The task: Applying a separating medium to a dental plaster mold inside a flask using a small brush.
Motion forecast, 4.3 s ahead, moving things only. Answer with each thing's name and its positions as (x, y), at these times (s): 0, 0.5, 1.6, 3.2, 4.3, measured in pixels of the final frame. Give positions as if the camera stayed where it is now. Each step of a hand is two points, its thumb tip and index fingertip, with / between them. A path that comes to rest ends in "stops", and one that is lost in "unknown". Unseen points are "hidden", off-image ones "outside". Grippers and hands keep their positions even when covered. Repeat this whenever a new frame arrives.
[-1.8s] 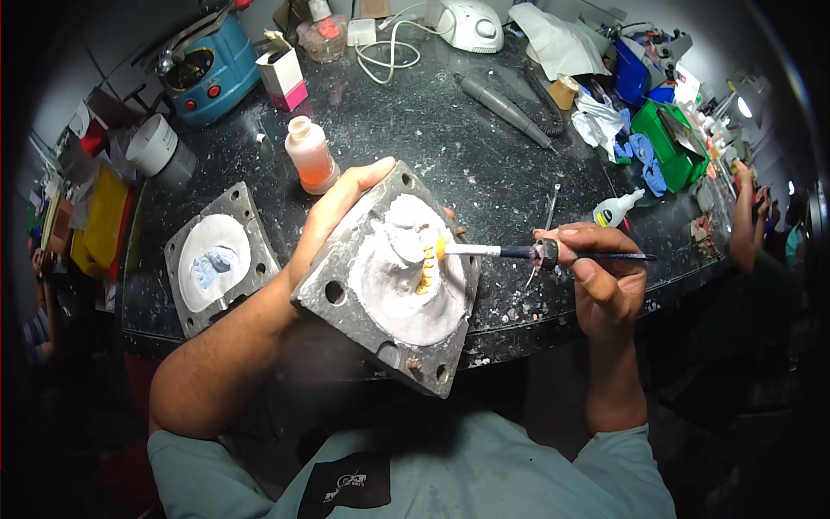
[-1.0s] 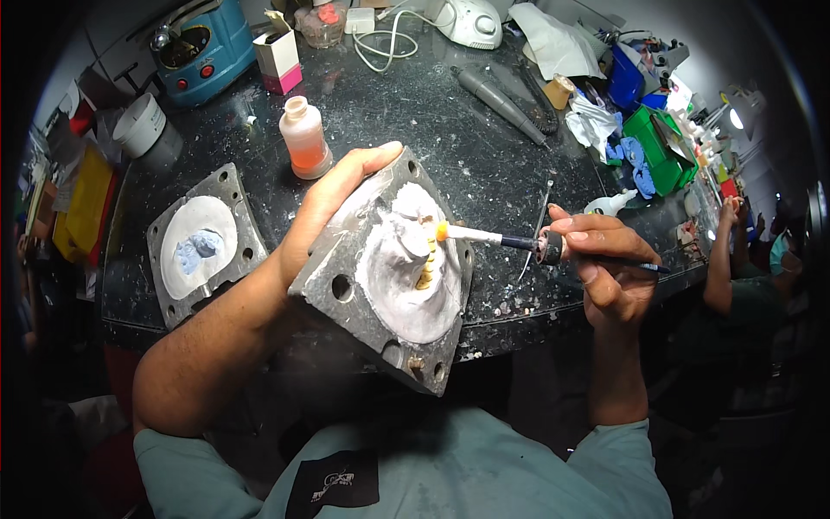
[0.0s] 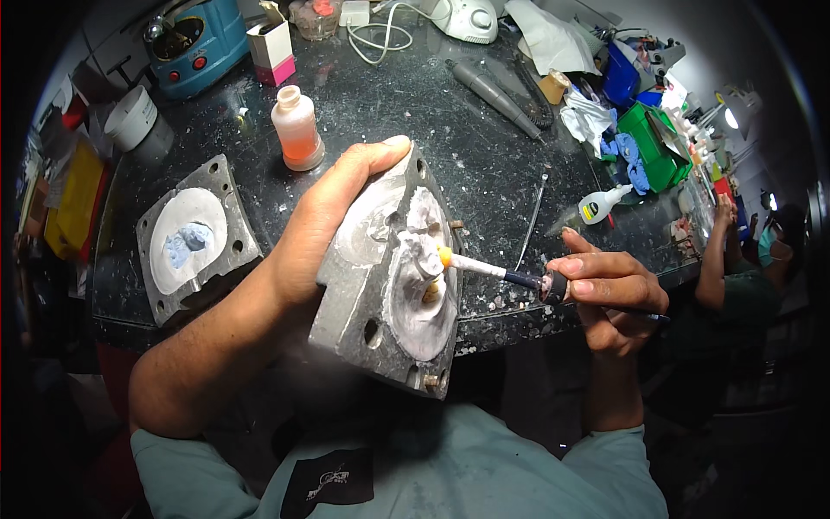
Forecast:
metal flask half with yellow teeth in plaster: (396, 272) (399, 274) (402, 277) (404, 241) (395, 274)
small black-handled brush: (547, 285) (560, 279) (555, 311) (572, 279) (484, 266)
left hand: (386, 138)/(443, 184) (388, 142)/(446, 190) (389, 143)/(442, 186) (336, 148)/(381, 126) (211, 304)/(164, 176)
right hand: (567, 284)/(577, 287) (595, 298)/(595, 277) (615, 360)/(588, 309) (611, 299)/(604, 268) (527, 277)/(498, 244)

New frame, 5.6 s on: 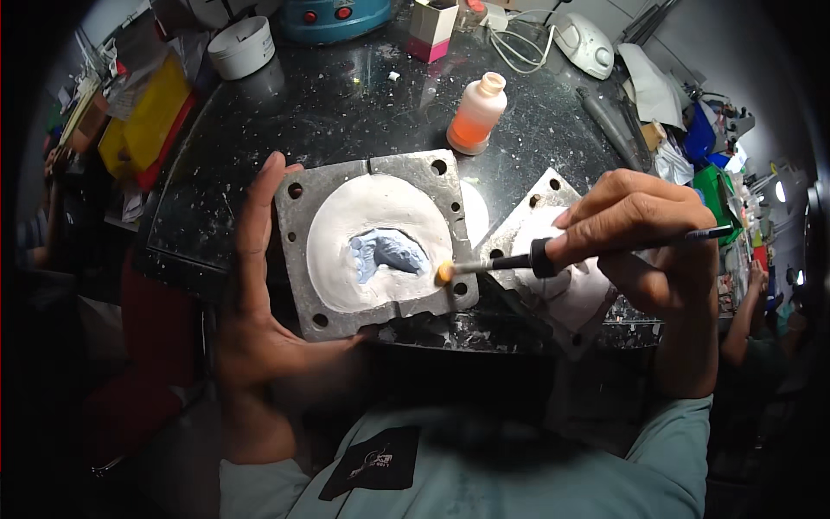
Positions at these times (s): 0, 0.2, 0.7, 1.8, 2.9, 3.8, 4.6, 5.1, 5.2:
metal flask half with blue cast in plaster: (376, 244) (373, 242) (371, 222) (481, 240) (476, 258) (463, 234) stops
small black-handled brush: (564, 253) (532, 242) (675, 269) (684, 243) (588, 222) (665, 206) (672, 224) (683, 213) (644, 188)
left hand: (380, 338)/(257, 159) (367, 333)/(279, 162) (384, 320)/(273, 131) (487, 327)/(435, 154) (454, 347)/(402, 156) (496, 369)/(369, 151) (506, 316)/(384, 147) (474, 330)/(389, 146) (469, 325)/(378, 138)
right hand: (568, 250)/(550, 230) (566, 274)/(538, 253) (724, 274)/(692, 252) (717, 241)/(691, 232) (624, 246)/(593, 203) (728, 208)/(676, 182) (701, 220)/(671, 214) (739, 199)/(693, 186) (697, 177)/(644, 162)

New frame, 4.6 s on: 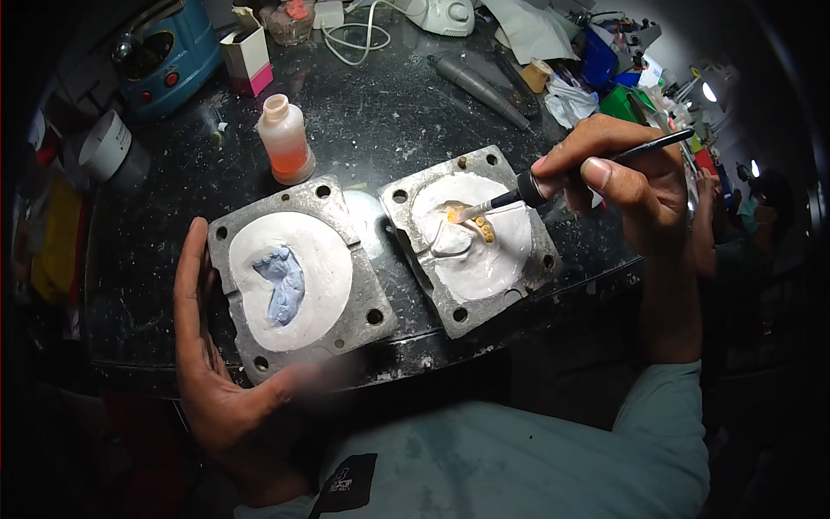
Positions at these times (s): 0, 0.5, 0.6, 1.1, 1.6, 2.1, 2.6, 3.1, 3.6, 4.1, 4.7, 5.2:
small black-handled brush: (551, 183) (558, 165) (482, 156) (401, 162) (470, 197) (567, 202) (589, 215) (575, 247) (587, 236) (603, 206) (538, 154) (363, 184)
left hand: (327, 372)/(198, 224) (332, 377)/(201, 221) (326, 373)/(192, 217) (314, 374)/(190, 227) (263, 367)/(184, 222) (265, 374)/(188, 223) (267, 371)/(187, 224) (275, 367)/(193, 222) (284, 362)/(196, 220) (271, 364)/(183, 226) (235, 345)/(170, 227) (244, 354)/(188, 224)
right hand: (592, 165)/(548, 169) (642, 121)/(566, 125) (557, 113)/(478, 121) (448, 141)/(402, 148) (525, 144)/(466, 171) (624, 182)/(570, 185) (631, 202)/(585, 199) (619, 244)/(572, 236) (628, 228)/(587, 224) (645, 182)/(608, 190) (579, 141)/(534, 143) (420, 176)/(354, 173)

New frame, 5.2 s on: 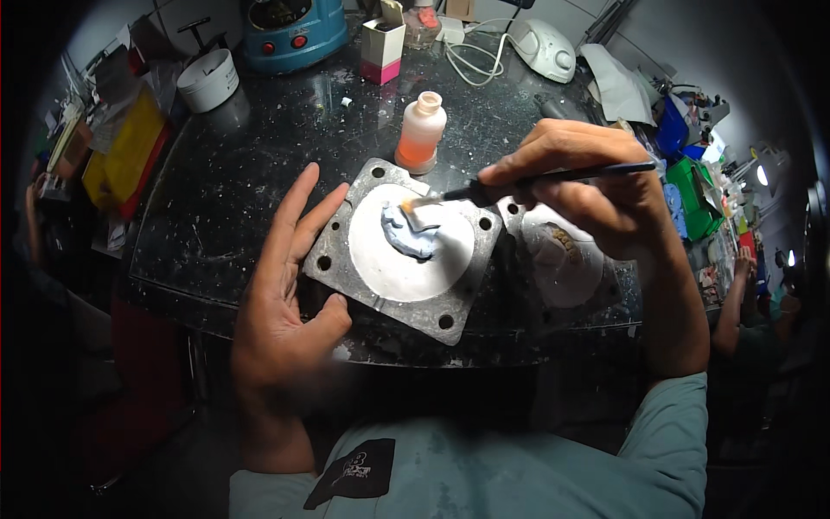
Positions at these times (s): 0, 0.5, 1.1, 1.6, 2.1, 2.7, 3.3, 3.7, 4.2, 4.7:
metal flask half with blue cast in plaster: (406, 248) (411, 247) (404, 248) (408, 248) (411, 249) (416, 263) (419, 266) (424, 270) (425, 265) (417, 266)
small black-handled brush: (506, 188) (588, 207) (616, 235) (580, 88) (453, 78) (502, 173) (511, 256) (545, 250) (557, 234) (544, 254)
left hand: (334, 307)/(316, 172) (339, 302)/(322, 169) (336, 301)/(306, 172) (352, 303)/(321, 173) (380, 335)/(342, 162) (419, 352)/(318, 153) (416, 338)/(320, 174) (415, 337)/(340, 189) (431, 341)/(323, 159) (435, 350)/(309, 168)
right hand: (551, 195)/(501, 177) (653, 213)/(588, 208) (652, 233)/(617, 216) (622, 56)/(564, 48) (450, 36)/(453, 51) (521, 116)/(497, 147) (499, 271)/(513, 215) (580, 253)/(543, 209) (645, 241)/(567, 194) (571, 256)/(539, 243)

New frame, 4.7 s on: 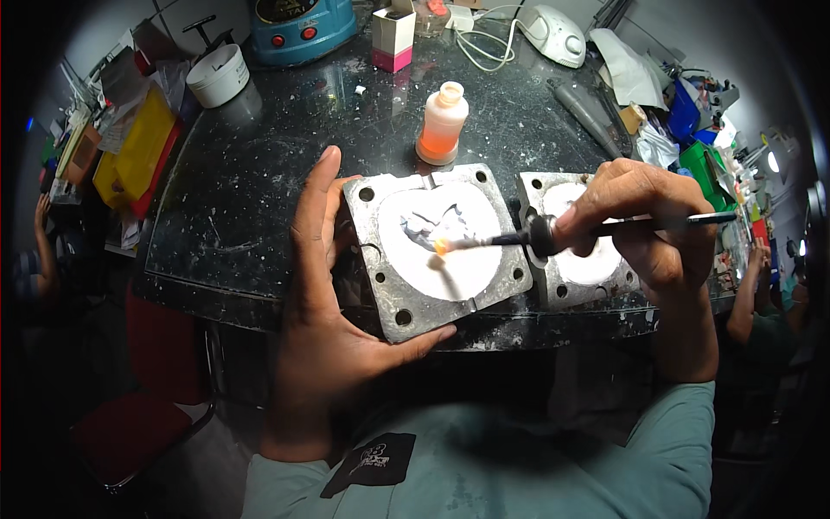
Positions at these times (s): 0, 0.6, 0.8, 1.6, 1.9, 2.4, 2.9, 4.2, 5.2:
metal flask half with blue cast in plaster: (438, 248) (433, 253) (434, 253) (431, 253) (433, 252) (433, 251) (433, 250) (430, 258) (421, 272)
small black-handled brush: (564, 232) (513, 234) (524, 239) (553, 227) (544, 241) (541, 245) (564, 253) (573, 221) (540, 274)
right hand: (591, 233)/(559, 221) (538, 236)/(513, 219) (558, 229)/(518, 225) (600, 229)/(554, 213) (582, 240)/(552, 225) (591, 236)/(560, 236) (592, 243)/(563, 234) (644, 246)/(591, 211) (564, 285)/(527, 273)

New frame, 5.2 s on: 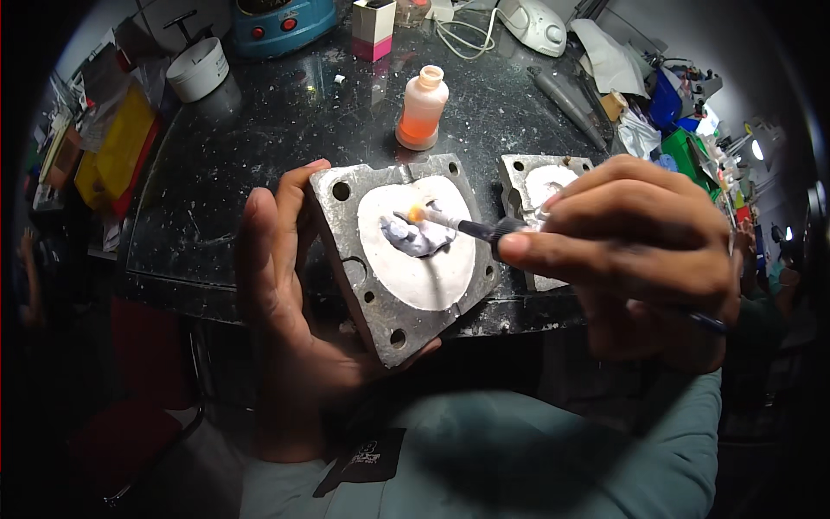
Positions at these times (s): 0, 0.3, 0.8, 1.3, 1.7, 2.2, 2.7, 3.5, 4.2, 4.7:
metal flask half with blue cast in plaster: (407, 252) (409, 251) (411, 234) (423, 222) (420, 216) (421, 214) (418, 215) (409, 211) (408, 220) (406, 220)
small black-handled brush: (529, 249) (549, 209) (604, 233) (550, 259) (586, 230) (578, 241) (597, 235) (553, 238) (558, 199) (530, 226)
left hand: (456, 369)/(244, 190) (457, 357)/(260, 182) (283, 297)/(315, 151) (315, 317)/(301, 166) (302, 288)/(286, 163) (297, 276)/(292, 160) (301, 248)/(298, 155) (425, 292)/(267, 144) (436, 304)/(253, 163) (432, 305)/(261, 162)
right hand: (554, 260)/(517, 246) (586, 216)/(527, 207) (633, 246)/(596, 234) (585, 298)/(557, 214) (669, 300)/(576, 208) (656, 311)/(583, 228) (649, 256)/(596, 216) (592, 229)/(559, 219) (591, 209)/(567, 182) (559, 252)/(554, 254)

